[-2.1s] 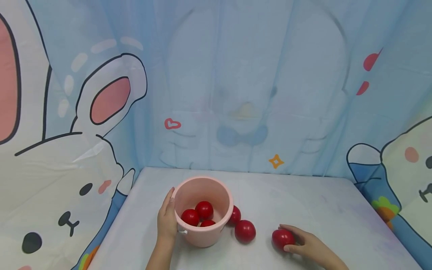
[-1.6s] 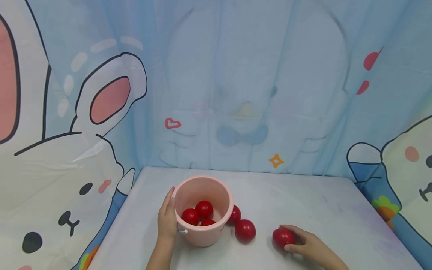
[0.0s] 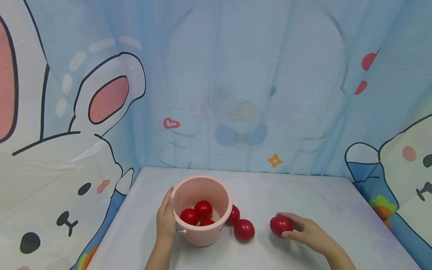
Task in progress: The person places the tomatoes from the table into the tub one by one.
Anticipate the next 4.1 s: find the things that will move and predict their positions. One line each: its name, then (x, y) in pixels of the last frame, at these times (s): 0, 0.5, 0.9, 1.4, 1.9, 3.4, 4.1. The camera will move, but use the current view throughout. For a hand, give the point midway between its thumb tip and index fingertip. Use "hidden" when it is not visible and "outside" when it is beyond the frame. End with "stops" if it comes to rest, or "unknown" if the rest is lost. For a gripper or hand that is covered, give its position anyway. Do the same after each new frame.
red tomato: (281, 226) (275, 212) (269, 199) (264, 191) (253, 183) (220, 176) (202, 180)
right hand: (287, 221) (283, 207) (277, 196) (272, 188) (262, 180) (229, 174) (212, 178)

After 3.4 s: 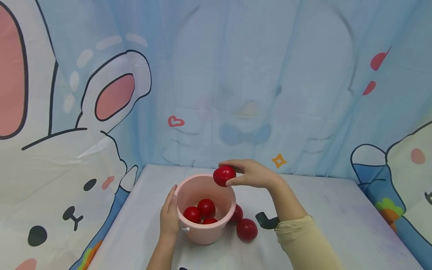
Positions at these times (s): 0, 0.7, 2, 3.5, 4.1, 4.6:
red tomato: (224, 175) (206, 179) (209, 197) (217, 211) stops
right hand: (234, 174) (216, 177) (207, 192) (246, 179) (254, 191) (257, 203)

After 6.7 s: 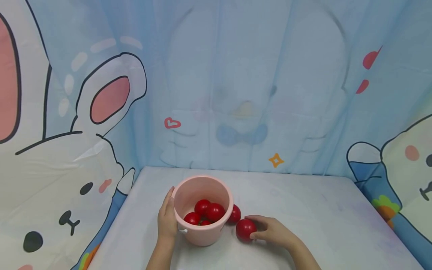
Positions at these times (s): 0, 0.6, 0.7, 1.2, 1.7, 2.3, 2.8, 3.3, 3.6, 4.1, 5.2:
red tomato: (246, 229) (247, 228) (247, 228) (250, 223) (253, 211) (255, 194) (250, 186) (238, 178) (225, 179) (209, 179) (194, 191)
right hand: (257, 224) (258, 223) (258, 222) (261, 218) (265, 206) (266, 190) (262, 182) (250, 175) (238, 175) (221, 175) (206, 189)

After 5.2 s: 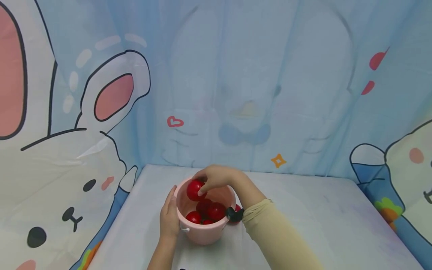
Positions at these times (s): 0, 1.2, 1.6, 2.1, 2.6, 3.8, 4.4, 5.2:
red tomato: (196, 190) (195, 202) stops
right hand: (209, 188) (213, 182) (226, 178) (244, 182) (251, 190) (244, 207) stops

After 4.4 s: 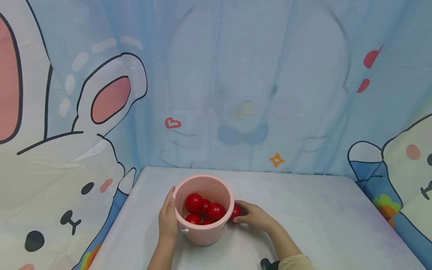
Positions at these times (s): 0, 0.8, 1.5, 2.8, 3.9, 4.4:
red tomato: (236, 213) (236, 212) (242, 205) (242, 176) (212, 177) (198, 182)
right hand: (242, 208) (242, 208) (252, 201) (253, 173) (223, 173) (211, 178)

